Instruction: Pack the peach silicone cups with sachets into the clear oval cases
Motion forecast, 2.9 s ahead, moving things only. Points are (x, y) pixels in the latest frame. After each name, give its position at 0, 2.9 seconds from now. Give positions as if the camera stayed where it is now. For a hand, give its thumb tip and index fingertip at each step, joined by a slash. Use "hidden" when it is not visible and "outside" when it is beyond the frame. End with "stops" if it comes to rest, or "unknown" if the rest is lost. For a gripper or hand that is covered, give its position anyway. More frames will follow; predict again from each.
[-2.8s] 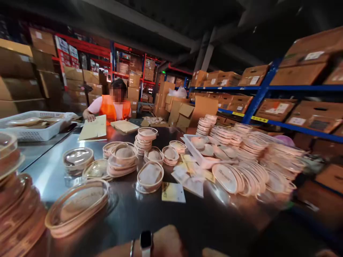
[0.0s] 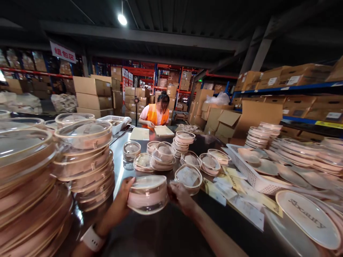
clear oval case: (148, 194) (129, 177)
pair of peach silicone cups: (148, 196) (169, 249)
left hand: (136, 198)/(137, 179) outside/(172, 243)

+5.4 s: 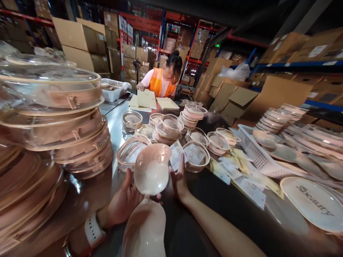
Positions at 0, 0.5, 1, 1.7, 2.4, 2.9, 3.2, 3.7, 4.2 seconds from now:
clear oval case: (131, 152) (131, 152) (131, 152) (131, 152) (131, 152) (132, 154) (134, 160) (133, 179) (136, 198)
pair of peach silicone cups: hidden (147, 198) (144, 185) (141, 184) (157, 173) (170, 163) (172, 161) (176, 156) (158, 196)
white and yellow sachets: (177, 155) (176, 155) (174, 153) (138, 158) hidden hidden hidden hidden (155, 199)
right hand: (169, 166)/(180, 153) (169, 166)/(178, 153) (170, 167)/(179, 153) (159, 188)/(147, 187) (148, 196)/(167, 163) (184, 167)/(171, 162) (181, 162)/(172, 159) (186, 156)/(177, 155) (168, 206)/(161, 179)

